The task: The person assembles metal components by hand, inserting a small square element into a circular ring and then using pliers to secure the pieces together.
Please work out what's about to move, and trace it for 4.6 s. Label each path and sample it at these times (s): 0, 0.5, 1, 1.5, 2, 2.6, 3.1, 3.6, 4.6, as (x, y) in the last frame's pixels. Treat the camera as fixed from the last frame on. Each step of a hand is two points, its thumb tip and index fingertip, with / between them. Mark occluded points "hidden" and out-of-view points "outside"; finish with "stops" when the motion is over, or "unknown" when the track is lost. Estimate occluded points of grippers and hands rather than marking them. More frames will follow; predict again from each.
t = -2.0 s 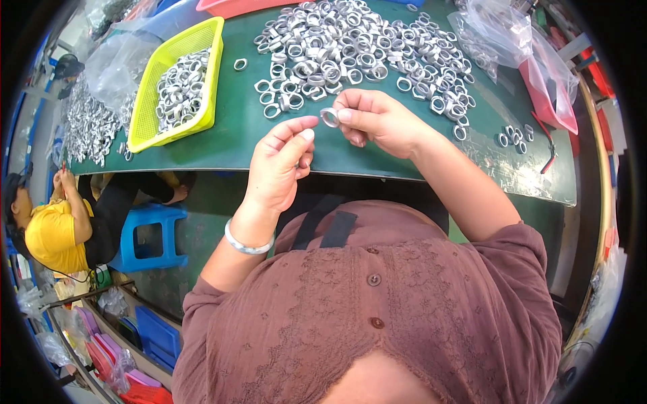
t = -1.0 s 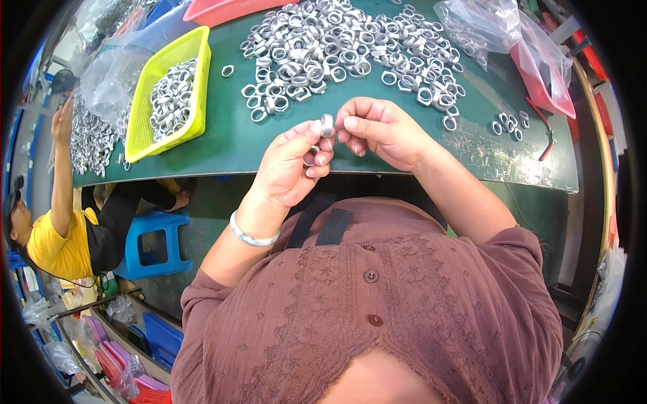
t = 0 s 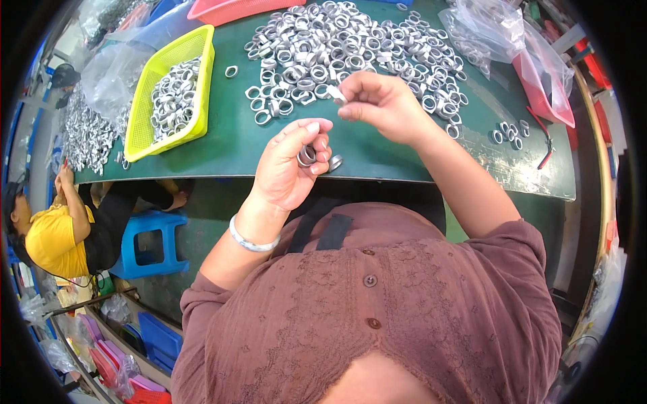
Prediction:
handful of silver rings: (306, 156) (316, 151) (327, 147) (333, 159) (326, 160) (321, 158) (318, 160) (326, 162) (332, 168)
silver metal ring: (337, 95) (354, 113) (356, 128) (348, 132) (331, 130) (305, 147) hidden hidden hidden
silver metal ring: hidden hidden hidden hidden (326, 91) (323, 90) (347, 105) (356, 118) (360, 128)
left hand: (312, 125)/(325, 126) (351, 176)/(342, 152) (348, 136)/(351, 128) (338, 128)/(350, 130) (329, 129)/(341, 131) (302, 123)/(326, 128) (317, 122)/(329, 127) (335, 126)/(343, 125) (340, 129)/(348, 130)
right hand: (345, 111)/(342, 101) (361, 129)/(365, 120) (372, 143)/(369, 134) (372, 145)/(371, 123) (370, 141)/(367, 123) (339, 97)/(330, 89) (354, 108)/(341, 108) (364, 127)/(355, 115) (370, 136)/(367, 127)

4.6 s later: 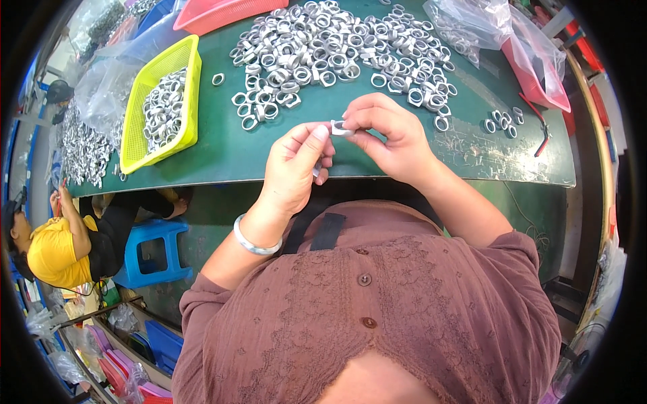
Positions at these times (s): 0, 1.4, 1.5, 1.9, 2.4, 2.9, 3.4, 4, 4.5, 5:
silver metal ring: (341, 127) (169, 70) (160, 75) (154, 90) (164, 158) (168, 166) (145, 182) hidden hidden hidden
left hand: (322, 130)/(331, 130) (163, 79)/(171, 77) (158, 80)/(160, 81) (143, 94)/(152, 90) (145, 173)/(159, 145) (181, 165)/(157, 158) (151, 176)/(142, 179) (136, 177)/(126, 182) (133, 174)/(115, 181) (249, 149)/(228, 119)

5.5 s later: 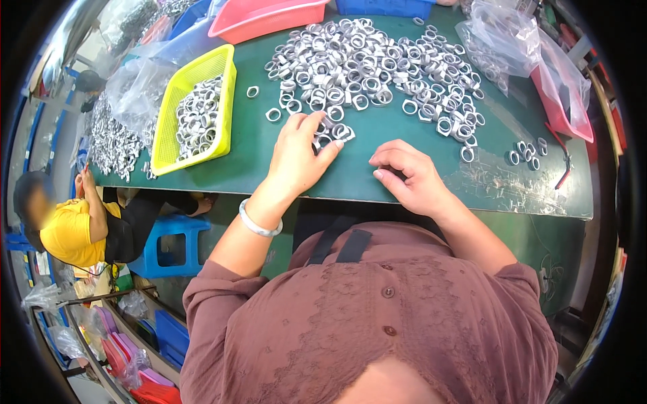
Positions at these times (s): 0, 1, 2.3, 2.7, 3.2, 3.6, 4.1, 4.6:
silver metal ring: hidden (356, 137) (369, 151) (361, 157) (340, 172) hidden hidden hidden
silver metal ring: hidden hidden (353, 137) (353, 137) (357, 140) (363, 145) (367, 147) (360, 150)
left hand: (335, 145)/(321, 115) (347, 146)/(351, 136) (361, 151)/(371, 150) (357, 156)/(368, 154) (345, 176)/(354, 161) (350, 163)/(358, 155) (356, 155)/(365, 151) (349, 150)/(362, 147)
right hand: (380, 174)/(378, 165) (381, 169)/(378, 151) (396, 160)/(393, 141) (391, 161)/(388, 144) (372, 151)/(361, 140) (369, 144)/(365, 145) (372, 154)/(371, 145) (383, 157)/(379, 138)

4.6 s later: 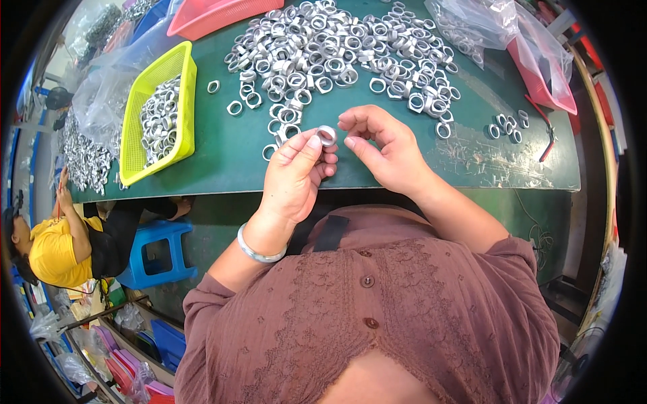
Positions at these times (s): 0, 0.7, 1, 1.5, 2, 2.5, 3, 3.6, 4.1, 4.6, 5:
silver metal ring: (326, 135) (311, 168) hidden hidden hidden hidden hidden hidden hidden hidden hidden
silver metal ring: hidden (298, 101) (299, 100) (329, 132) (318, 135) (297, 142) (284, 170) hidden hidden hidden hidden
silver metal ring: hidden hidden hidden hidden hidden hidden (302, 114) (315, 122) (318, 134) (315, 135) (305, 159)
handful of silver rings: hidden hidden (308, 171) (295, 156) (310, 164) (299, 170) (293, 175) (300, 171) (304, 169) (308, 167) (299, 178)
left hand: (314, 136)/(328, 131) (294, 152)/(313, 150) (307, 153)/(313, 147) (324, 141)/(321, 133) (306, 135)/(322, 142) (292, 145)/(309, 145) (274, 150)/(296, 149) (297, 147)/(307, 140) (320, 141)/(324, 135) (303, 138)/(318, 129) (288, 148)/(315, 140)
right hand: (351, 140)/(345, 121) (304, 112)/(301, 100) (311, 104)/(307, 96) (339, 126)/(329, 120) (345, 118)/(331, 114) (331, 119)/(320, 113) (309, 124)/(304, 112) (324, 121)/(318, 119) (332, 145)/(328, 132) (344, 133)/(340, 119) (323, 126)/(317, 113)

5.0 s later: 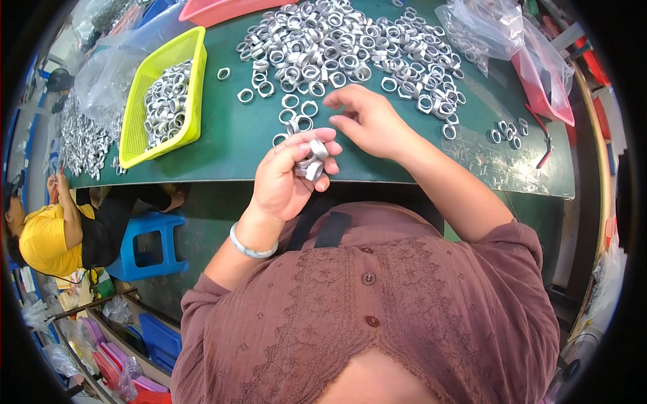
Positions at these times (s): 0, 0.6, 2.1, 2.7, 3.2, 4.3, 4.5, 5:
silver metal ring: (309, 108) (323, 112) (310, 139) (299, 161) hidden hidden hidden hidden
silver metal ring: hidden hidden hidden (304, 122) (323, 132) (330, 133) (335, 130) (348, 124)
handful of silver rings: (310, 168) (307, 173) (304, 171) (293, 180) (299, 176) (292, 158) (268, 153) (158, 117)
left hand: (302, 137)/(329, 132) (310, 138)/(322, 141) (304, 135)/(314, 141) (282, 150)/(306, 139) (302, 139)/(312, 139) (318, 150)/(315, 136) (287, 143)/(290, 133) (170, 102)/(170, 92)
right hand: (336, 120)/(330, 106) (333, 123)/(326, 106) (356, 134)/(345, 119) (317, 132)/(308, 110) (333, 142)/(318, 120) (335, 149)/(320, 125) (337, 144)/(325, 118) (350, 140)/(339, 117)

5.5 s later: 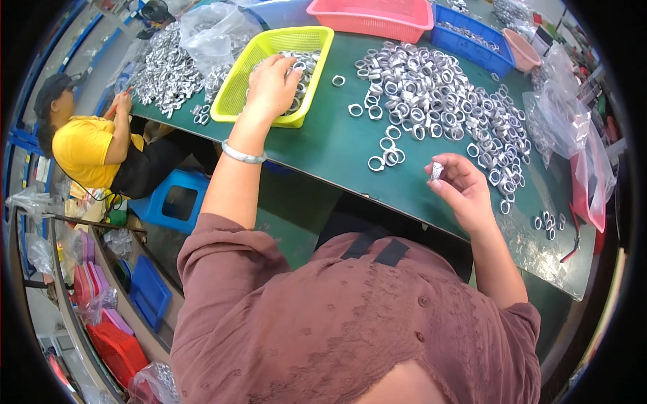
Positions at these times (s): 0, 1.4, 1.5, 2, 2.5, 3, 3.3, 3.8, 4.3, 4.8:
silver metal ring: (437, 171) (424, 174) (425, 176) (430, 175) (434, 174) (435, 174) (436, 175) (438, 173) stops
small bunch of silver rings: hidden (211, 114) (211, 114) (211, 114) (211, 114) (215, 108) hidden hidden hidden (186, 142)
left hand: (297, 70)/(292, 61) (253, 145)/(248, 142) (228, 139)/(218, 135) (227, 117)/(216, 113) (226, 120)/(218, 119) (235, 115)/(222, 95) (241, 104)/(237, 97) (243, 108)/(241, 104) (244, 114)/(240, 110) (195, 130)/(204, 130)
right hand: (435, 184)/(434, 161) (417, 187)/(418, 164) (419, 188)/(420, 166) unknown

